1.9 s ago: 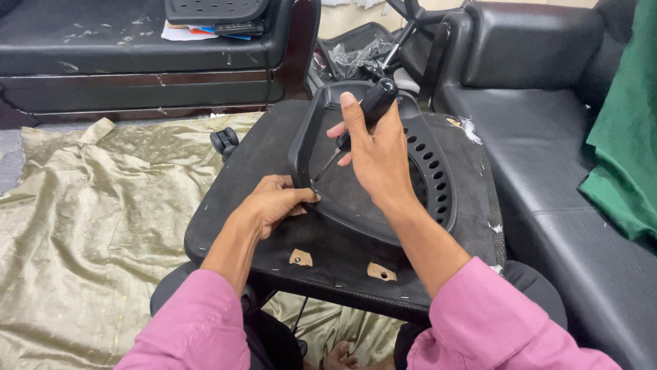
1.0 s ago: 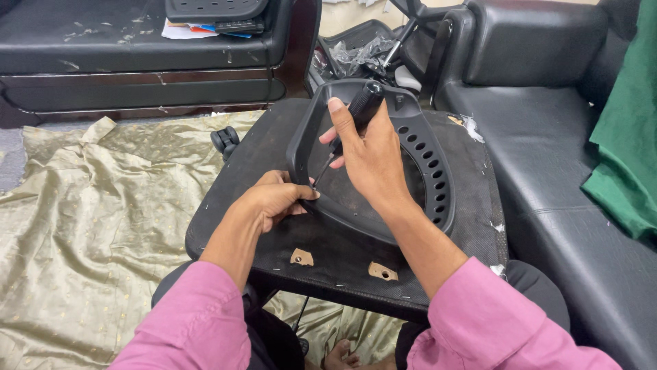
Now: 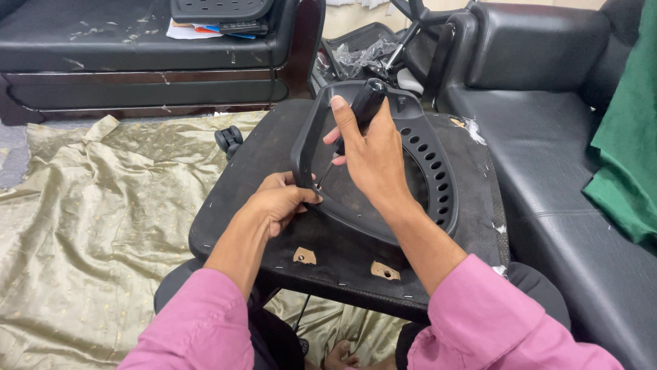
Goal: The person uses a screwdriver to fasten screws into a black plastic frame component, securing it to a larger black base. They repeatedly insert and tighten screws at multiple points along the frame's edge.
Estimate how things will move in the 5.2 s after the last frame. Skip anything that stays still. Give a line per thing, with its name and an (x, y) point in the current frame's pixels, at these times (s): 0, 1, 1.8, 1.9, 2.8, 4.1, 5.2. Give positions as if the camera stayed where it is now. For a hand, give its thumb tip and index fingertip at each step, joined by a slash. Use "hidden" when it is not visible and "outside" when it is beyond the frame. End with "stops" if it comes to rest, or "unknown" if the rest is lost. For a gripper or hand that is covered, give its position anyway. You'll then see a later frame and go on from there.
black-handled screwdriver: (354, 125) (345, 171) (354, 106) (350, 110) (337, 114) (352, 106) (333, 159)
right hand: (335, 99)/(345, 105) (329, 188)/(343, 195) (331, 102)/(342, 117) (323, 105)/(335, 118) (309, 111)/(320, 120) (327, 118)/(353, 95) (324, 176)/(324, 169)

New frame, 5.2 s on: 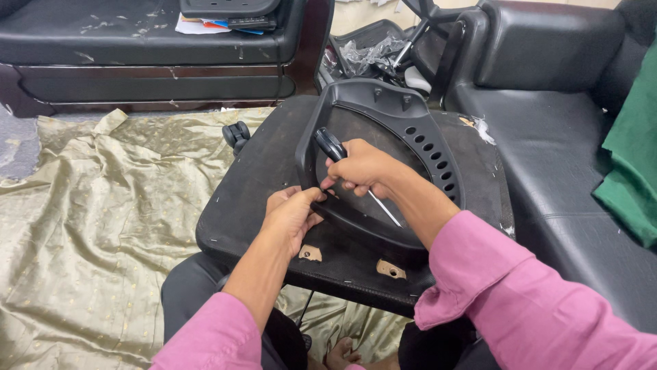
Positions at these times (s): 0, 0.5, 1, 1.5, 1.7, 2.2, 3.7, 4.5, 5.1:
black-handled screwdriver: (341, 156) (343, 155) (340, 156) (391, 111) (427, 101) (429, 138) (562, 148) (400, 221) (312, 168)
black plastic armrest frame: (379, 162) (377, 162) (377, 162) (376, 162) (375, 162) (376, 166) (378, 166) (417, 46) (266, 60)
left hand: (323, 193)/(322, 191) (320, 187)/(324, 195) (323, 189)/(321, 197) (321, 190)/(321, 194) (320, 191)/(314, 194) (346, 177)/(350, 177) (408, 192)/(366, 228) outside/(378, 107) outside/(225, 82)
right hand: (332, 173)/(332, 166) (333, 171)/(336, 169) (329, 175)/(331, 170) (365, 112)/(375, 112) (406, 85)/(411, 98) (401, 126)/(408, 134) (549, 115)/(523, 134) (392, 189)/(364, 217) (284, 145)/(291, 164)

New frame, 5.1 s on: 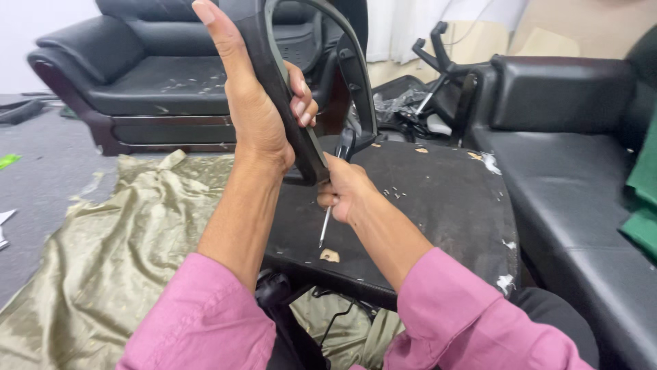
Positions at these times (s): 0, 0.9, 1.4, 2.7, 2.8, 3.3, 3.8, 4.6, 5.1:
black-handled screwdriver: (339, 170) (243, 169) outside (5, 332) outside outside (4, 326) outside outside
black plastic armrest frame: (308, 82) (113, 139) outside outside outside outside outside outside outside
curved silver trim strip: (279, 51) (0, 110) outside outside outside outside outside outside outside
left hand: (200, 29)/(282, 93) outside/(43, 219) outside outside outside outside outside outside outside
right hand: (317, 151)/(322, 166) (217, 192)/(253, 160) outside outside/(32, 347) outside/(10, 312) outside outside/(9, 336) outside outside

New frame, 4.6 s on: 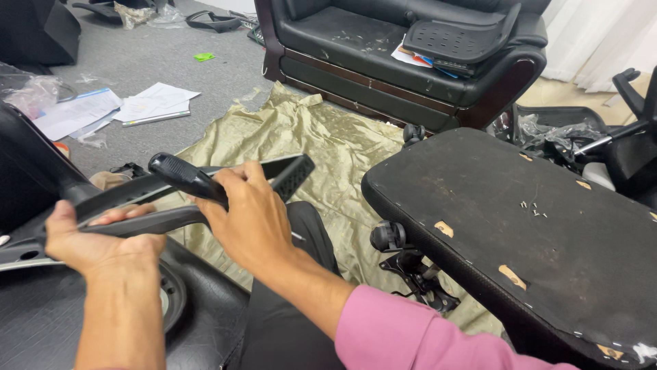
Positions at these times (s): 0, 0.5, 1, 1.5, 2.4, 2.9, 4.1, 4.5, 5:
black-handled screwdriver: (205, 187) (115, 361) (117, 343) (200, 158) (151, 240) (307, 172) outside outside outside
black plastic armrest frame: (159, 203) (20, 240) outside outside (26, 301) (26, 301) hidden hidden hidden
black plastic armrest frame: (72, 298) (46, 302) (68, 296) (198, 168) (119, 208) (280, 131) (574, 136) (568, 167) (560, 159)
curved silver trim strip: (154, 193) outside outside outside (66, 218) (66, 218) hidden hidden hidden
left hand: (57, 209)/(98, 201) outside outside outside outside (230, 136)/(223, 141) (485, 144)/(477, 168) (482, 151)/(474, 173) (480, 149)/(474, 172)
right hand: (190, 200)/(211, 192) (128, 358)/(101, 330) (132, 339)/(145, 300) (201, 188)/(232, 174) (153, 259)/(179, 232) (304, 186)/(328, 176) outside/(643, 201) outside outside/(655, 225)

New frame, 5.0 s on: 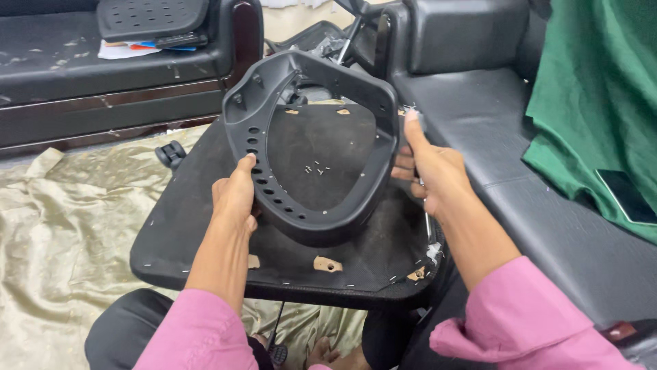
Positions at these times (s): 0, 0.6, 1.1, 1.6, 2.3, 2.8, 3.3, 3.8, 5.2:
black-handled screwdriver: (419, 154) (407, 131) (402, 162) (386, 184) (384, 141) (330, 163) (316, 185) (355, 172) (361, 112)
black plastic armrest frame: (311, 144) (306, 160) (344, 146) (345, 150) (328, 152) (348, 168) (353, 187) (355, 165) (304, 169)
black padded chair seat: (295, 202) (295, 202) (295, 202) (295, 202) (295, 202) (295, 202) (295, 202) (302, 201) (298, 227)
left hand: (251, 154)/(262, 177) (205, 137)/(244, 161) (238, 163)/(252, 190) (234, 158)/(238, 175) (225, 153)/(218, 165) (245, 171)/(226, 161) (246, 160)/(233, 152) (245, 183)/(221, 157) (298, 244)/(299, 219)
right hand: (411, 115)/(400, 152) (378, 117)/(379, 129) (370, 138)/(378, 153) (369, 158)/(354, 185) (363, 150)/(370, 175) (317, 178)/(337, 181) (299, 189)/(317, 190) (332, 177)/(351, 169) (344, 102)/(349, 117)

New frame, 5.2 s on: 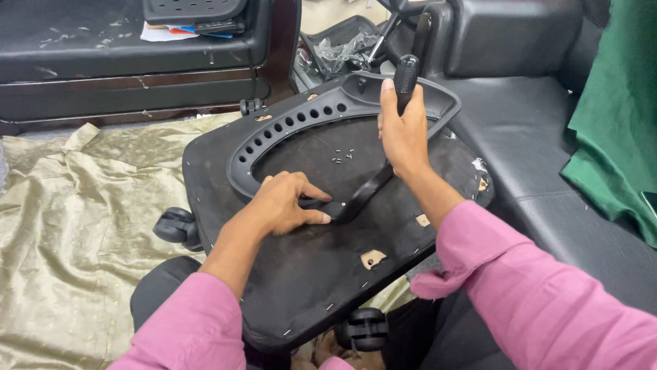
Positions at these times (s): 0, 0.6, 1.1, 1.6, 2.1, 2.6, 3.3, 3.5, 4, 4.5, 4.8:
black-handled screwdriver: (403, 95) (386, 112) (385, 116) (390, 116) (390, 116) (384, 127) (385, 126) (397, 128) (398, 127) (401, 131) (398, 126)
black plastic armrest frame: (339, 149) (324, 138) (323, 136) (324, 137) (325, 135) stops
black padded chair seat: (328, 206) (314, 195) stops
left hand: (326, 223)/(329, 198) (365, 218)/(361, 187) (363, 217)/(357, 185) (370, 211)/(357, 184) (370, 210)/(360, 182) (371, 212)/(360, 185) (375, 203)/(363, 180) (374, 205)/(362, 179) (370, 199)/(370, 182) (353, 190)/(368, 179) (360, 188)/(368, 180)
right hand: (387, 83)/(389, 99) (374, 102)/(407, 37) (369, 111)/(393, 56) (378, 103)/(407, 53) (378, 87)/(400, 55) (404, 73)/(397, 64) (385, 89)/(400, 73) (406, 88)/(424, 76) (417, 95)/(420, 75) (421, 88)/(428, 75) (414, 82)/(418, 65)

